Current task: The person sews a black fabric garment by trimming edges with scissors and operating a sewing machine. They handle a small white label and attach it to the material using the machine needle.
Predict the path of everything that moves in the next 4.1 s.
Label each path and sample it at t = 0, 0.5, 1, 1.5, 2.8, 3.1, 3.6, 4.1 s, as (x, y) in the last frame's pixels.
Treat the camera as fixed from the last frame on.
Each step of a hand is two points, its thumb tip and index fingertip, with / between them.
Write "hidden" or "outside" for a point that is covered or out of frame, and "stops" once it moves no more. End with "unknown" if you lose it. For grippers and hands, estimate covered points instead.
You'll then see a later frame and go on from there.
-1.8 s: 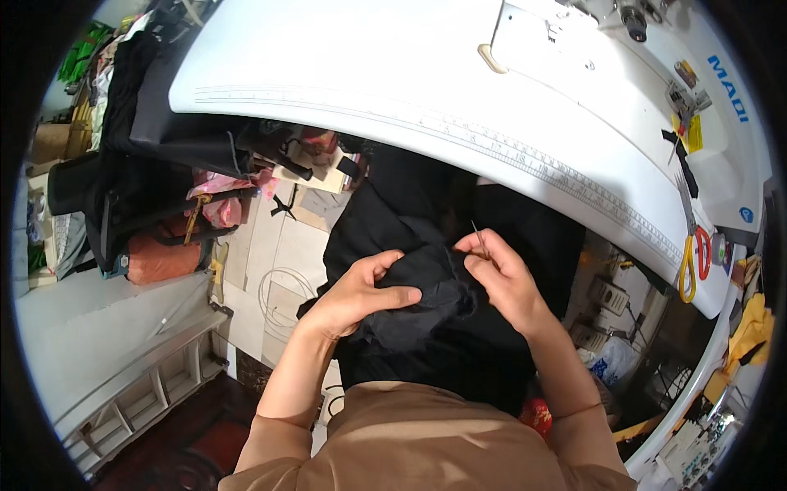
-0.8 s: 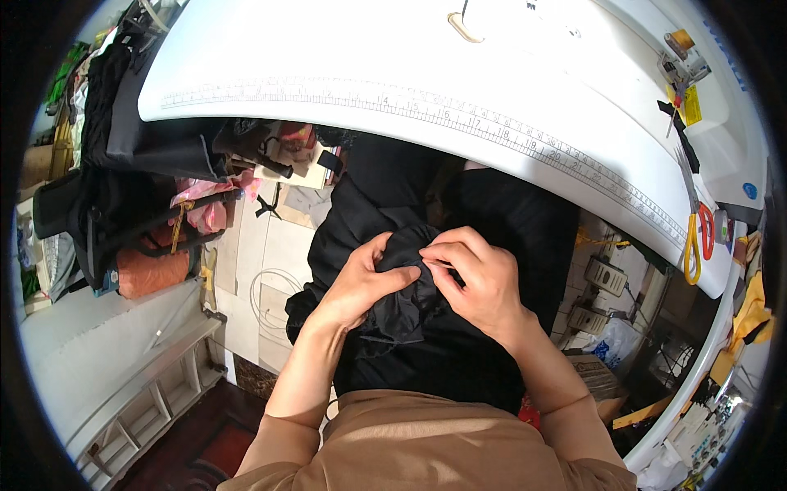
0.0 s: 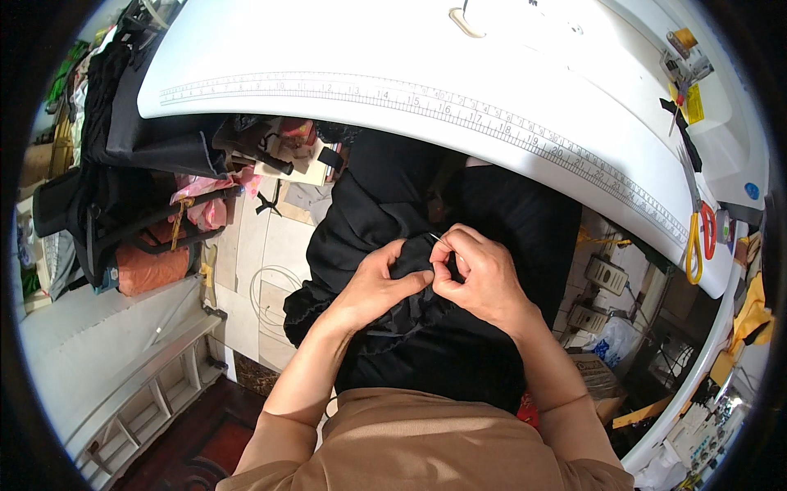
thin white seam ripper: (439, 241) (421, 252) (420, 265) (434, 246) (431, 246) (421, 259) (462, 240) (422, 253)
left hand: (426, 274)/(427, 262) (423, 276)/(423, 265) (421, 277)/(427, 266) (420, 271)/(429, 253) (428, 266)/(425, 252) (421, 263)/(409, 251) (424, 261)/(426, 251) (420, 271)/(414, 259)
right hand: (439, 269)/(446, 258) (427, 270)/(435, 260) (430, 272)/(436, 265) (427, 267)/(436, 257) (430, 260)/(439, 256) (429, 266)/(436, 263) (441, 251)/(447, 244) (428, 261)/(436, 256)

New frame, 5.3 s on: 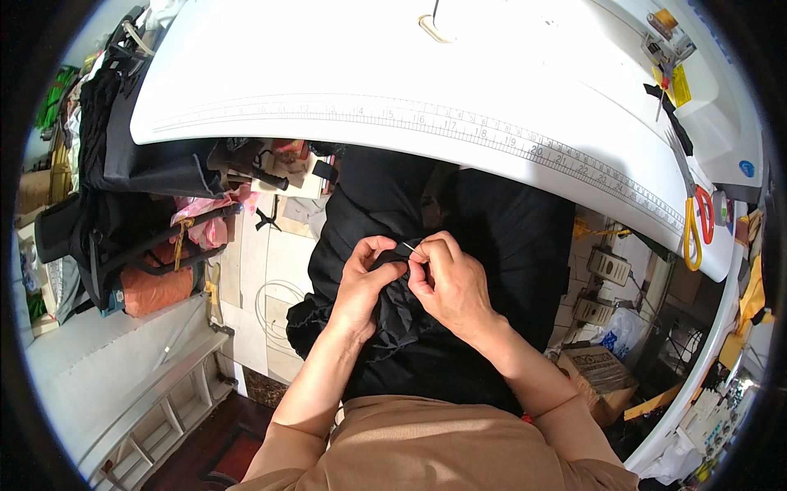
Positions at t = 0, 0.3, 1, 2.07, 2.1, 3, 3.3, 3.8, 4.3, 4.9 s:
black garment: (384, 288) (385, 268) (431, 257) (356, 270) (362, 282) (367, 213) (367, 211) (369, 211) stops
red and yellow scissors: (694, 196) (694, 196) (694, 196) (686, 195) (688, 202) (467, 323) (467, 320) (465, 321) (461, 323) (458, 324)
thin white seam ripper: (414, 249) (423, 248) hidden hidden hidden (695, 183) stops
left hand: (400, 265)/(395, 245) (404, 269)/(394, 227) (383, 269)/(382, 265) (246, 289)/(265, 258) (248, 297)/(267, 264) (401, 256)/(399, 253) (405, 254)/(404, 253) (413, 253)/(409, 252) (414, 252)/(411, 253) (424, 251)/(416, 252)
right hand: (412, 267)/(422, 257) (415, 265)/(426, 256) (499, 282)/(515, 269) (687, 248)/(695, 237) (689, 251)/(697, 240) (470, 369)/(452, 316) (465, 361)/(454, 315) (455, 367)/(454, 315) (449, 368)/(451, 322) (453, 364)/(446, 322)

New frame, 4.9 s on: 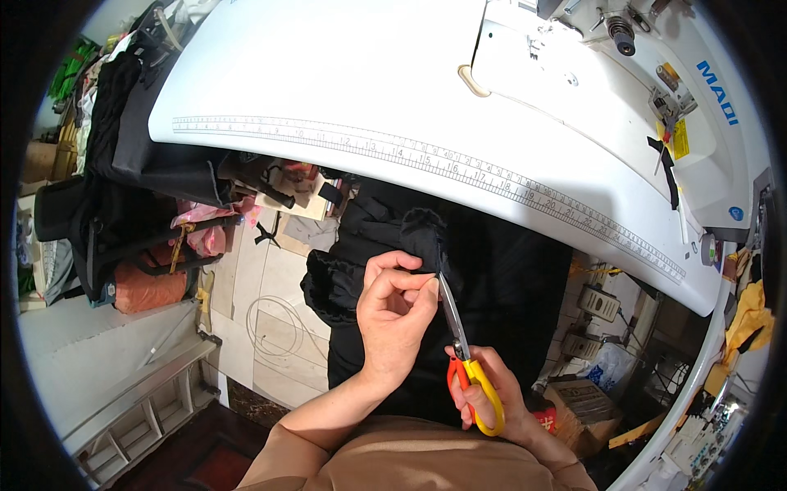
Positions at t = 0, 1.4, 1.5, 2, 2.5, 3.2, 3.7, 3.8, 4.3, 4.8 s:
black garment: (393, 242) (396, 257) (396, 259) (378, 259) (375, 265) (378, 275) (376, 269) (378, 269) (381, 267) (532, 363)
red and yellow scissors: (464, 354) (658, 211) stops
left hand: (436, 285)/(430, 285) (408, 300)/(403, 295) (405, 299)/(400, 293) (375, 290)/(370, 287) (379, 306)/(378, 301) (344, 295)/(341, 298) (370, 301)/(367, 301) (374, 300)/(369, 304) (382, 305)/(386, 299) unknown
right hand: (456, 390)/(449, 351) (610, 273)/(609, 266) (462, 315)/(471, 302) (417, 314)/(426, 314) (394, 309)/(404, 308) (430, 277)/(434, 278) (384, 309)/(398, 299) (388, 310)/(400, 299) (404, 302)/(416, 291) (609, 394)/(623, 377)

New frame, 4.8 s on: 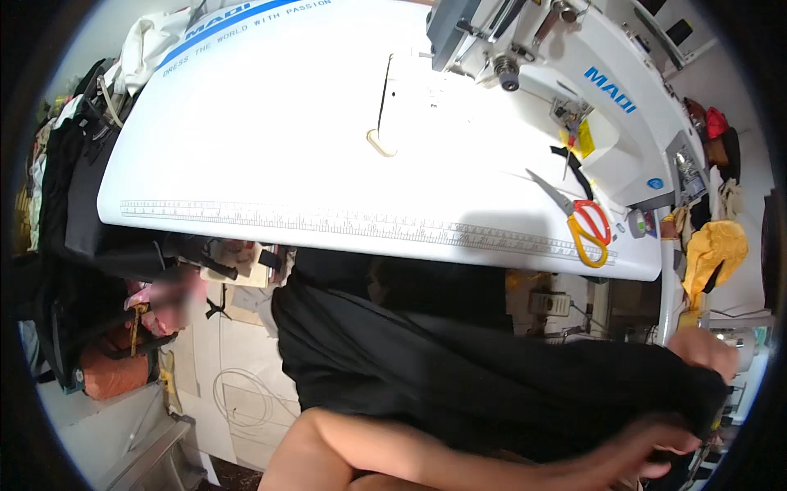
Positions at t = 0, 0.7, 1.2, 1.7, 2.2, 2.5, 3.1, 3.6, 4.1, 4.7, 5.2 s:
black garment: (480, 374) (358, 310) (392, 329) (400, 318) (403, 325) (420, 340) (391, 335) (399, 328) (399, 329) (401, 330) (408, 334)
red and yellow scissors: (573, 211) (573, 211) (573, 211) (573, 211) (573, 211) (569, 211) (545, 338) (446, 379) (447, 377) (443, 378) (496, 361)
left hand: outside/(671, 448) (345, 346)/(324, 325) (371, 342)/(370, 330) (361, 334)/(360, 321) (359, 340)/(359, 336) (351, 327)/(346, 329) (358, 328)/(356, 326) (388, 328)/(386, 324) (390, 328)/(390, 327) (394, 327)/(393, 325) (372, 326)/(372, 329)
right hand: (565, 381)/(573, 364) (354, 342)/(361, 329) (387, 346)/(394, 334) (379, 335)/(387, 328) (403, 344)/(410, 336) (598, 245)/(604, 231) (519, 356)/(543, 298) (443, 413)/(431, 385) (445, 406)/(433, 380) (436, 409)/(428, 381) (479, 398)/(473, 349)

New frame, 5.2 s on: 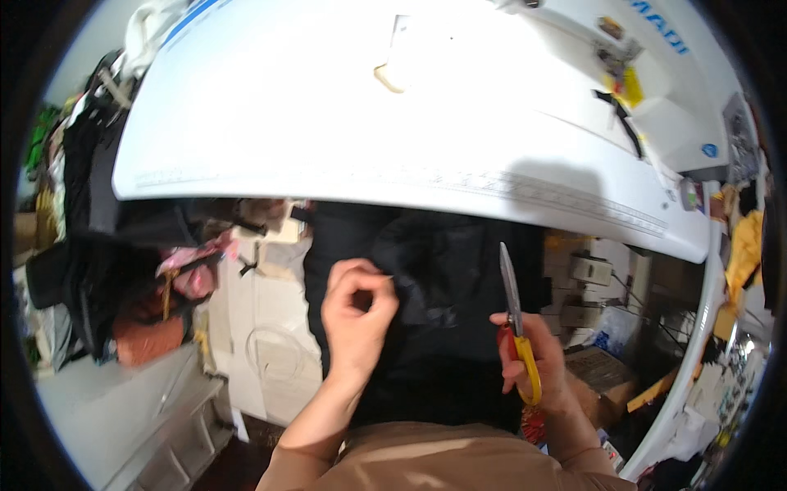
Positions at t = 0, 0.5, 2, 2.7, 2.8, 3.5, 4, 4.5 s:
black garment: (424, 295) (408, 302) (398, 279) (402, 279) (402, 279) (401, 284) (403, 281) (409, 282)
red and yellow scissors: (518, 331) (637, 167) (627, 156) stops
white fabric strip: hidden hidden hidden (383, 322) (380, 328) (386, 333) (401, 294) (415, 301)
left hand: (385, 286)/(383, 289) (373, 294)/(372, 294) (361, 306)/(351, 295) (376, 323)/(383, 304) (374, 329)/(386, 307) (375, 327)/(393, 307) (387, 297)/(397, 293) (401, 296)/(370, 275)
right hand: (496, 373)/(496, 314) (652, 192)/(641, 157) (386, 310)/(396, 308) (390, 310)/(399, 309) (390, 313)/(398, 312) (396, 317)/(402, 313) (411, 301)/(414, 294) (414, 308)/(424, 304)

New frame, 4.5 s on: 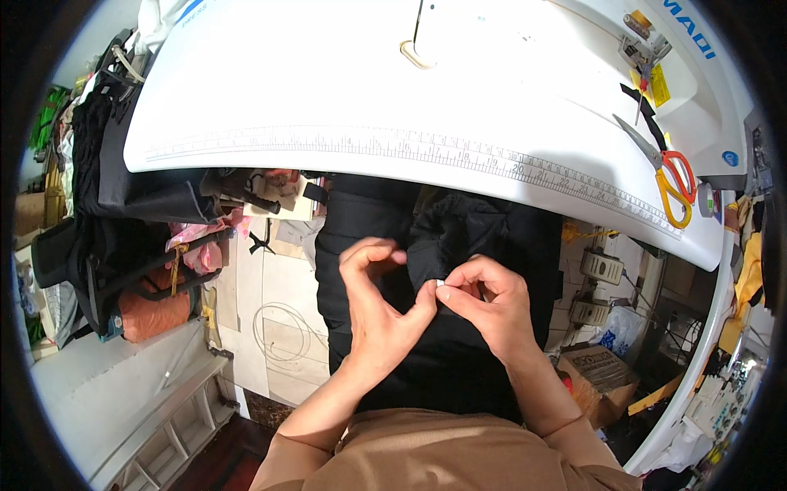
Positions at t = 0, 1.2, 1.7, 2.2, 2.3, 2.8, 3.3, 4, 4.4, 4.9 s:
black garment: (437, 264) (440, 282) (437, 276) (433, 282) (435, 282) (433, 281) (436, 283) (437, 280) (441, 276) (445, 276)
white fabric strip: (440, 284) (459, 286) hidden hidden hidden hidden hidden (436, 301) (445, 302) (453, 309)
left hand: (427, 277)/(397, 253) (427, 293)/(428, 276) (422, 291)/(421, 284) (409, 305)/(407, 305) (407, 306)/(402, 307) (419, 308)/(405, 309) (409, 304)/(404, 305) (403, 293)/(398, 292) (407, 292)/(401, 289) (439, 312)/(470, 284)
right hand: (438, 291)/(448, 287) (458, 292)/(459, 294) (462, 273)/(452, 279) (443, 305)/(428, 307) (440, 307)/(427, 310) (435, 309)/(429, 313) (435, 312)/(438, 310) (438, 310)/(440, 306) (461, 301)/(456, 301) (465, 306)/(463, 306)

